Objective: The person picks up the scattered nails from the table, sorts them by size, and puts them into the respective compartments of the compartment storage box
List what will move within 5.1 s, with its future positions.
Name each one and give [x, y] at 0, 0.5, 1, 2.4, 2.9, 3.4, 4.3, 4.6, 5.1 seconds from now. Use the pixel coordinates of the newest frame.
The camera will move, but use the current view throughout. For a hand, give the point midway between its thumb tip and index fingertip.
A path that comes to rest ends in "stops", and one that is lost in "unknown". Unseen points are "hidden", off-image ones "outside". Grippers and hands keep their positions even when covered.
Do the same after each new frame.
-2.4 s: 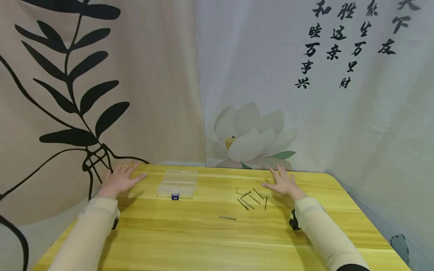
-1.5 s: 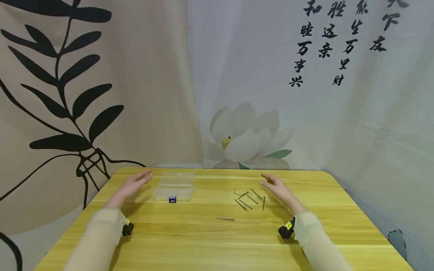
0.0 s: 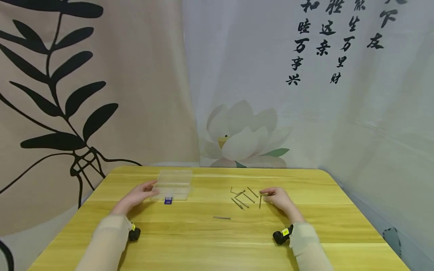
long metal nail: [260, 202] [260, 204] [260, 204] [258, 191] [258, 186] [250, 183] [215, 177] [204, 176] [190, 179]
right hand: [258, 195] [257, 196] [257, 198] [259, 188] [260, 184] [251, 181] [218, 176] [207, 175] [192, 179]

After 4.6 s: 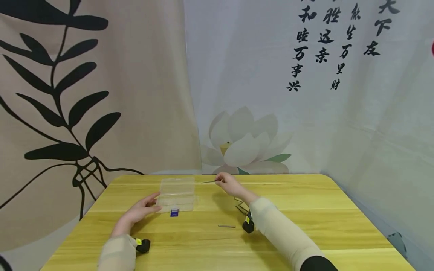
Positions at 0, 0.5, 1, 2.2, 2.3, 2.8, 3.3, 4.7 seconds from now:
long metal nail: [209, 182] [195, 185] [187, 194] [184, 199] stops
long metal nail: [227, 227] [227, 227] [227, 227] [227, 227] [227, 227] [227, 227] [226, 226] [228, 212]
right hand: [211, 181] [196, 185] [189, 193] [221, 200] [224, 204] [230, 221] [229, 227] [230, 211]

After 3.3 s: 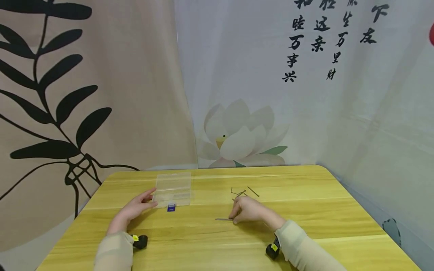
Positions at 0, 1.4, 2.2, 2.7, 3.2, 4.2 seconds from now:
long metal nail: [224, 219] [226, 205] [223, 181] [211, 182] [195, 181] [181, 188]
right hand: [227, 220] [228, 205] [226, 183] [213, 182] [198, 181] [185, 188]

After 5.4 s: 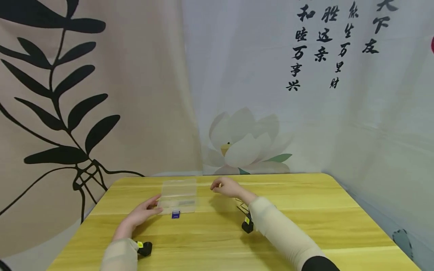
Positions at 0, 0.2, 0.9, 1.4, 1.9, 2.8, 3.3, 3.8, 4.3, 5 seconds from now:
long metal nail: [258, 199] [258, 199] [258, 199] [258, 199] [258, 199] [257, 198] [258, 198] [259, 187] [257, 183] [245, 190]
right hand: [208, 189] [221, 188] [256, 194] [260, 200] [259, 203] [259, 201] [262, 200] [263, 189] [261, 185] [249, 191]

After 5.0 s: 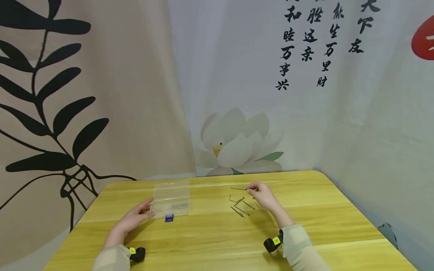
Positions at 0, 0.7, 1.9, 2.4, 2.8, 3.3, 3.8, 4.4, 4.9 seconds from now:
long metal nail: [239, 189] [209, 188] [179, 198] [178, 202] stops
right hand: [242, 190] [212, 187] [182, 196] [180, 196] [193, 188] [220, 182] [236, 187] [239, 196] [239, 198]

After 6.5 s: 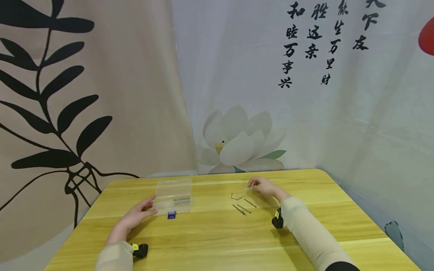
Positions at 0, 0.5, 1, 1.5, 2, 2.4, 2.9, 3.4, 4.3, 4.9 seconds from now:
long metal nail: [244, 191] [242, 180] [241, 176] [229, 178] [210, 182] [197, 184] [186, 194] [183, 198] [182, 201] [182, 201]
right hand: [246, 187] [244, 177] [243, 173] [230, 175] [212, 179] [198, 183] [187, 191] [184, 195] [212, 187] [243, 195]

